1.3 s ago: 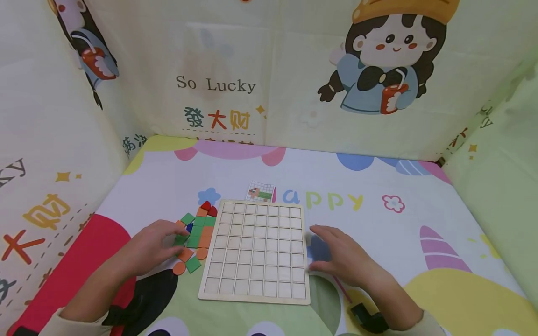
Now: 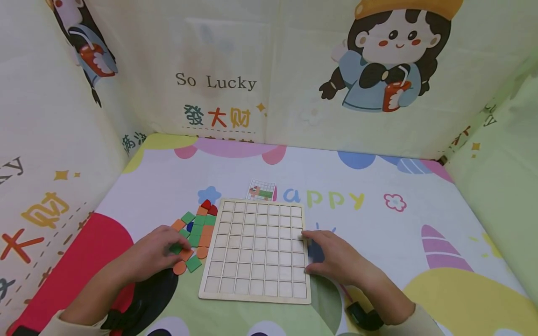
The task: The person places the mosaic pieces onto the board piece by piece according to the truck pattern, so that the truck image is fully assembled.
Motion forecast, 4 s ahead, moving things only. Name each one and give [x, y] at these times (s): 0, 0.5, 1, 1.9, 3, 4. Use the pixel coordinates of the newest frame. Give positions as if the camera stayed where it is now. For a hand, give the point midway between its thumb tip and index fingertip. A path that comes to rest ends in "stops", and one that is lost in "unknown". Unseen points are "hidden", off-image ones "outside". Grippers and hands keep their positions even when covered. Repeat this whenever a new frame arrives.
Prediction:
orange square tile: [187, 255] [187, 254] [187, 254] [191, 249] [215, 250] [221, 254]
left hand: [185, 261] [183, 261] [182, 261] [188, 257] [213, 253] [220, 257]

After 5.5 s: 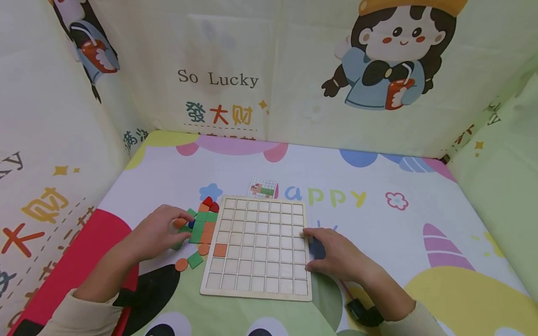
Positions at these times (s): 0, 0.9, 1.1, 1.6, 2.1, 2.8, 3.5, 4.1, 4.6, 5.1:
orange square tile: [179, 222] [179, 222] [179, 223] [178, 221] [180, 218] [204, 229] [226, 242] [233, 250] stops
left hand: [190, 234] [176, 228] [176, 228] [173, 227] [175, 223] [202, 232] [223, 246] [229, 253] stops

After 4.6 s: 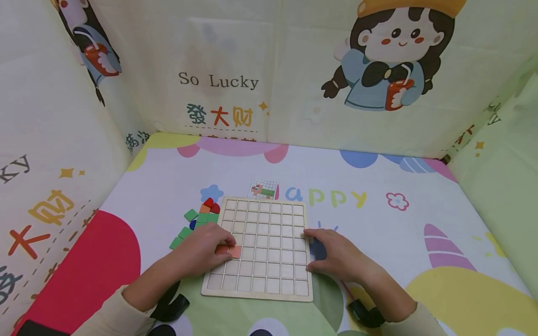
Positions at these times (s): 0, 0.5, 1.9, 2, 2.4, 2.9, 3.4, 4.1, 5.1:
left hand: [231, 255] [232, 256] [204, 222] [205, 222] [205, 221] [205, 218] [201, 213] [198, 207] [200, 206]

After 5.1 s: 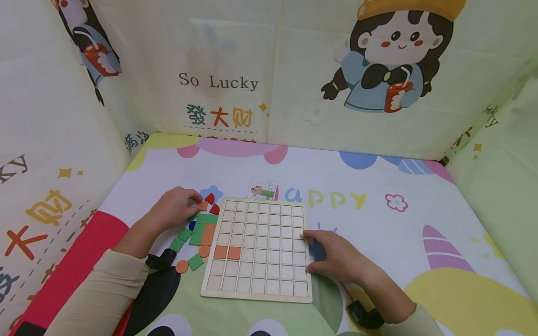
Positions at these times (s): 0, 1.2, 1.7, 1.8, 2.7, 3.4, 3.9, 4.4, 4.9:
orange square tile: [202, 206] [222, 221] [234, 233] [236, 235] [246, 251] stops
left hand: [199, 207] [219, 224] [232, 237] [233, 238] [245, 254] [245, 258] [246, 257] [242, 246] [221, 234]

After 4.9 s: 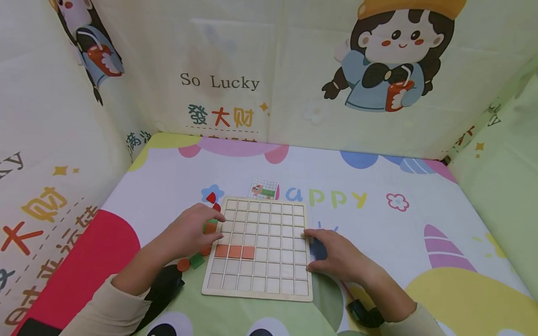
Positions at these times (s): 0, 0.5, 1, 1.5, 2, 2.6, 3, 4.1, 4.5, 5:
left hand: [221, 233] [210, 232] [212, 234] [211, 230] stops

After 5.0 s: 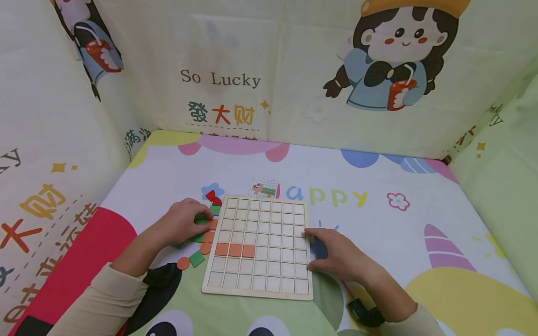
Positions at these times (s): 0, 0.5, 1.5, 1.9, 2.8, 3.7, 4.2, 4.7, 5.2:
orange square tile: [212, 225] [212, 222] [221, 226] [231, 229] [245, 238] [250, 239] stops
left hand: [209, 226] [209, 226] [220, 230] [232, 235] [245, 240] [249, 242] [250, 244] [246, 235] [228, 226]

